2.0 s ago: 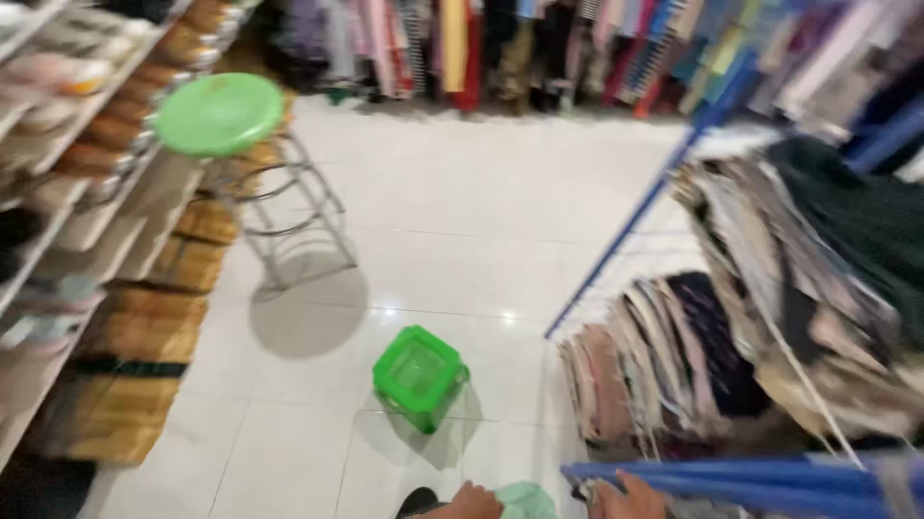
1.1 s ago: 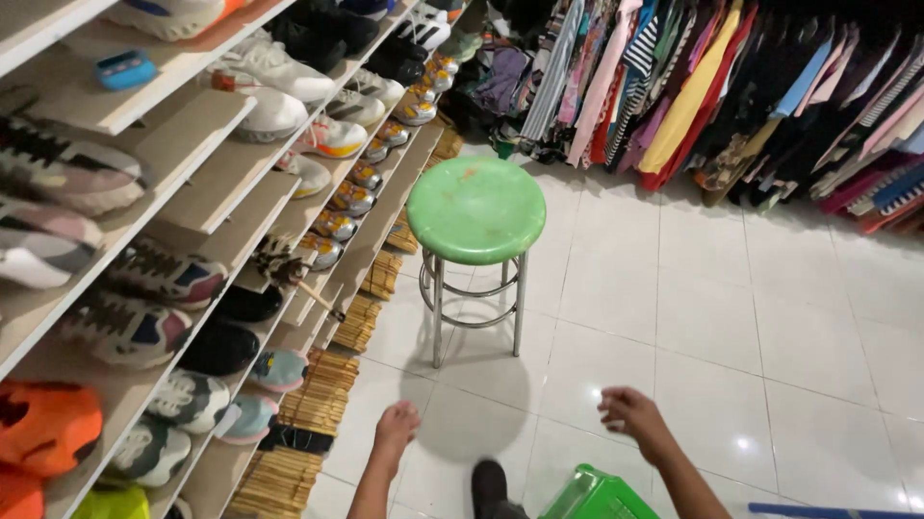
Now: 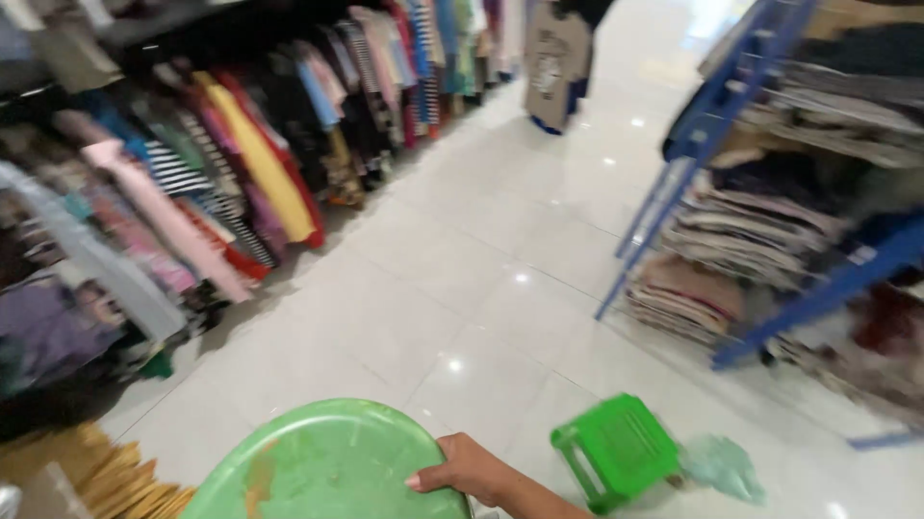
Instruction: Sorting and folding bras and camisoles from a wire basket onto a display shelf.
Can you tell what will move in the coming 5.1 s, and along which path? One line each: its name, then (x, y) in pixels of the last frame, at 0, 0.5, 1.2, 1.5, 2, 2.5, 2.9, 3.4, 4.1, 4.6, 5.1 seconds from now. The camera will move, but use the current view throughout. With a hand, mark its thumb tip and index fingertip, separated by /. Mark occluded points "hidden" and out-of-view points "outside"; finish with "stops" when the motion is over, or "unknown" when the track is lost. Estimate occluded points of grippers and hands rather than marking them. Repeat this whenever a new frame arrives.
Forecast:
tall green stool with metal legs: (329, 473) outside outside outside outside outside stops
mint green lace panties: (722, 467) (722, 467) (722, 467) (722, 467) (722, 467) (722, 467) (727, 475) (763, 488) outside outside outside
right hand: (415, 481)/(413, 470) outside outside outside outside (698, 518)/(715, 517) (693, 493)/(704, 511) outside/(759, 501) outside outside outside

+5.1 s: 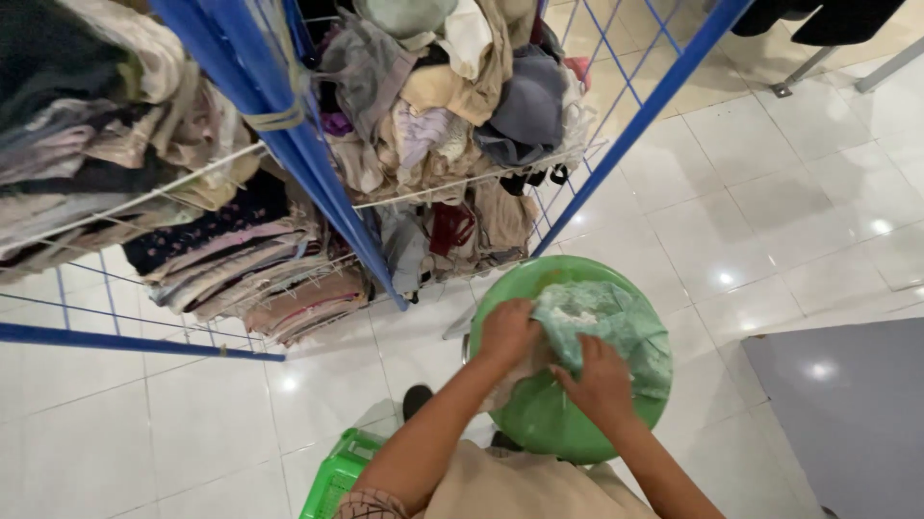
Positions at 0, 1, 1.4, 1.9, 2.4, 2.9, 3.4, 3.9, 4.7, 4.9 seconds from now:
mint green lace panties: (606, 329) (333, 335) (152, 306) outside outside (19, 66) outside stops
beige lace panties: (520, 369) (537, 345) (537, 345) (537, 345) (537, 345) (537, 345) (537, 345) (509, 348) (393, 243) (304, 249)
left hand: (533, 323)/(533, 308) (168, 349)/(178, 345) outside outside outside outside (32, 174)/outside (441, 384)/(450, 353) (255, 283)/(249, 250) (161, 271)/(176, 264)
right hand: (556, 369)/(580, 335) (410, 327)/(413, 283) (227, 268)/(191, 230) (23, 114)/outside outside (111, 99)/(37, 42) (291, 232)/(297, 216) (530, 357)/(555, 343) (473, 220)/(475, 210) (401, 192)/(402, 180)

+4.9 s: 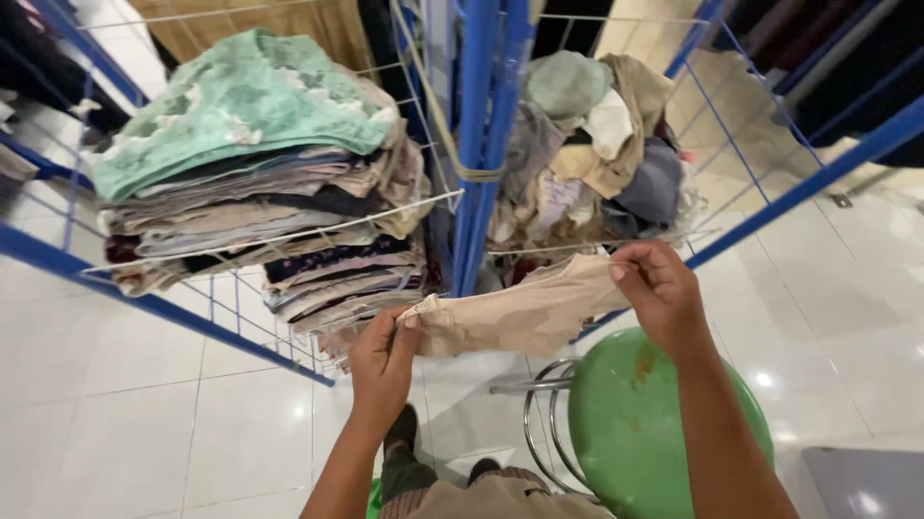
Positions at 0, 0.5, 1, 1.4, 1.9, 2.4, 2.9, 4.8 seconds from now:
tall green stool with metal legs: (647, 418) (647, 418) (647, 418) (647, 418) (647, 418) (647, 418) (647, 418) (626, 463)
beige lace panties: (517, 310) (242, 136) (244, 131) (208, 85) outside (245, 120) (262, 117) (335, 71)
left hand: (414, 318)/(420, 312) (116, 167)/(92, 138) (134, 174)/(118, 142) (7, 88)/outside outside (142, 212)/(149, 181) (245, 150)/(220, 112) unknown
right hand: (617, 271)/(619, 261) outside (332, 183)/(314, 163) (366, 56)/(356, 42) outside (374, 146)/(353, 138) (336, 165)/(330, 127) (649, 422)/(680, 422)

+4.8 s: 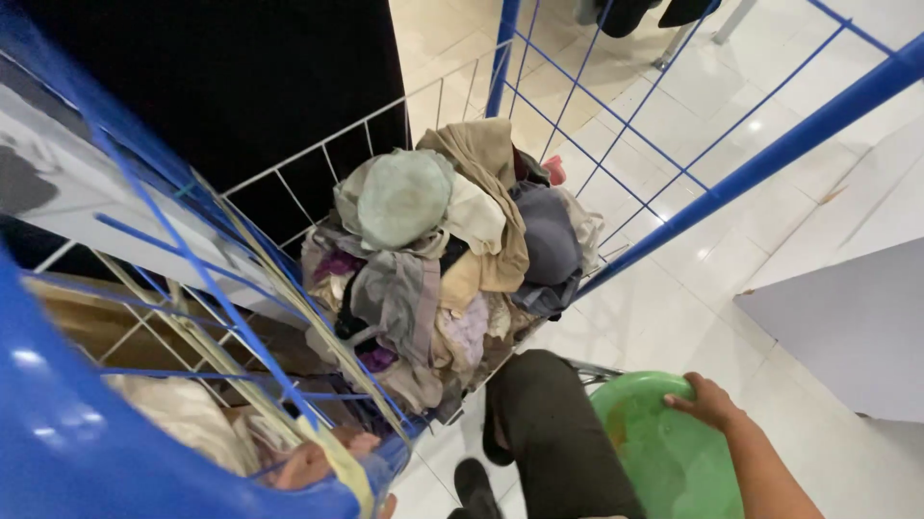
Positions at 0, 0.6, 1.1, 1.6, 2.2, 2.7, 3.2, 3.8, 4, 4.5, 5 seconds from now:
gray bra with pink band: (397, 300) (397, 300) (397, 300) (384, 292) (413, 182) (439, 182) (441, 196) (476, 199) (486, 220) (555, 391) (567, 393)

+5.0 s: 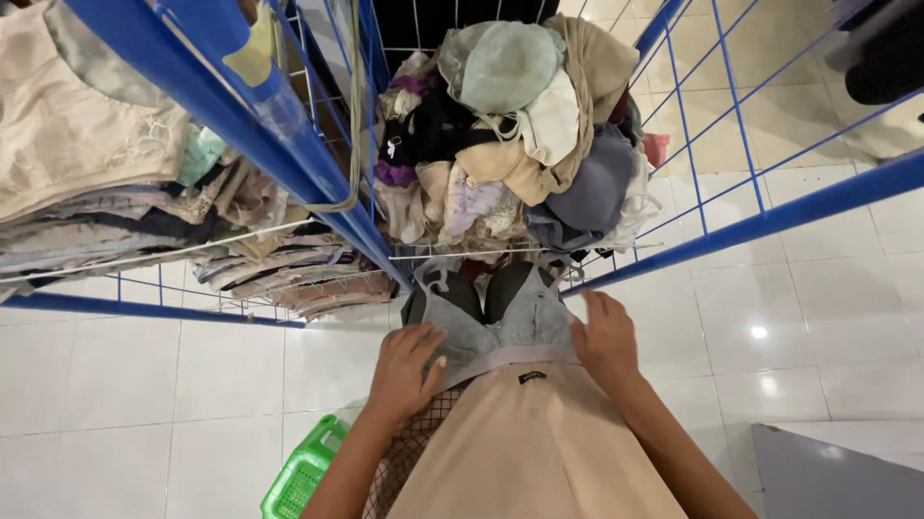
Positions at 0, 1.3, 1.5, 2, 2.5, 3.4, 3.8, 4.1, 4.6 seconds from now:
gray bra with pink band: (498, 332) (516, 329) stops
pale mint padded bra: (505, 65) (505, 65) (488, 50) (457, 36) (489, 140) (515, 272) (487, 328) (505, 318) (503, 325)
left hand: (441, 360)/(440, 332) (472, 223)/(474, 199) (468, 233)/(473, 207) (454, 242)/(454, 216) (476, 214)/(458, 153) (401, 294)/(412, 261) (418, 368)/(430, 336) (417, 367)/(428, 332) (414, 374)/(407, 333)
right hand: (572, 317)/(583, 289) (513, 45)/(523, 57) (512, 45)/(530, 42) (491, 3)/(479, 7) (471, 213)/(469, 198) (618, 268)/(615, 240) (586, 339)/(574, 320) (605, 331)/(594, 311) (609, 358)/(597, 320)

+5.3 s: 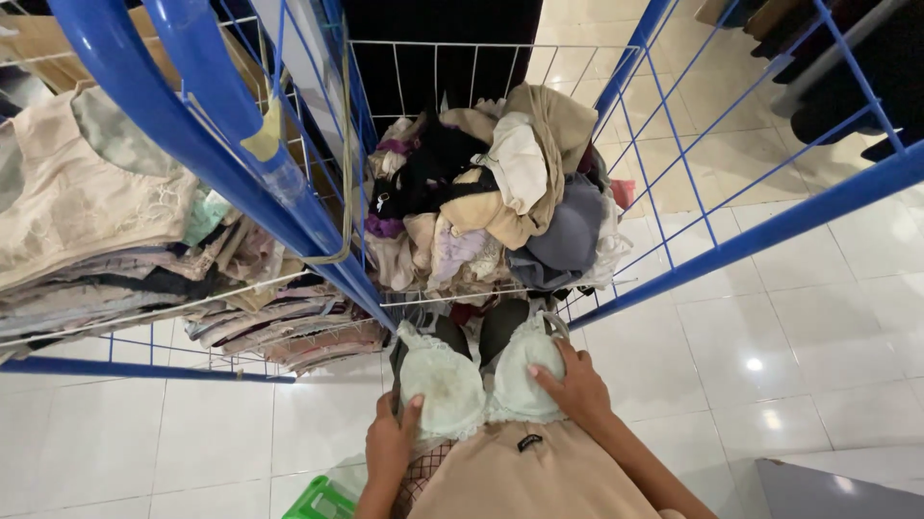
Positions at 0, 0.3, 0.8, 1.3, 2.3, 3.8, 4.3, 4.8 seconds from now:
pale mint padded bra: (484, 382) (488, 379) (508, 386) (508, 386) (508, 386) (508, 386) (508, 386) hidden
tan seamless bra: (560, 137) (560, 137) (553, 149) (562, 108) (477, 276) (504, 319) (498, 366) (493, 380)
left hand: (418, 397)/(393, 393) (404, 391)/(376, 385) (456, 326)/(441, 297) (460, 358)/(452, 326) (459, 293)/(453, 251) (393, 334)/(395, 315) (422, 430)/(436, 406) (429, 451)/(408, 413)
right hand: (533, 371)/(558, 340) (539, 328)/(560, 309) (562, 185)/(565, 181) (594, 22)/(584, 10) (490, 312)/(482, 249) (621, 300)/(604, 278) (610, 376)/(594, 361) (622, 389)/(596, 378)

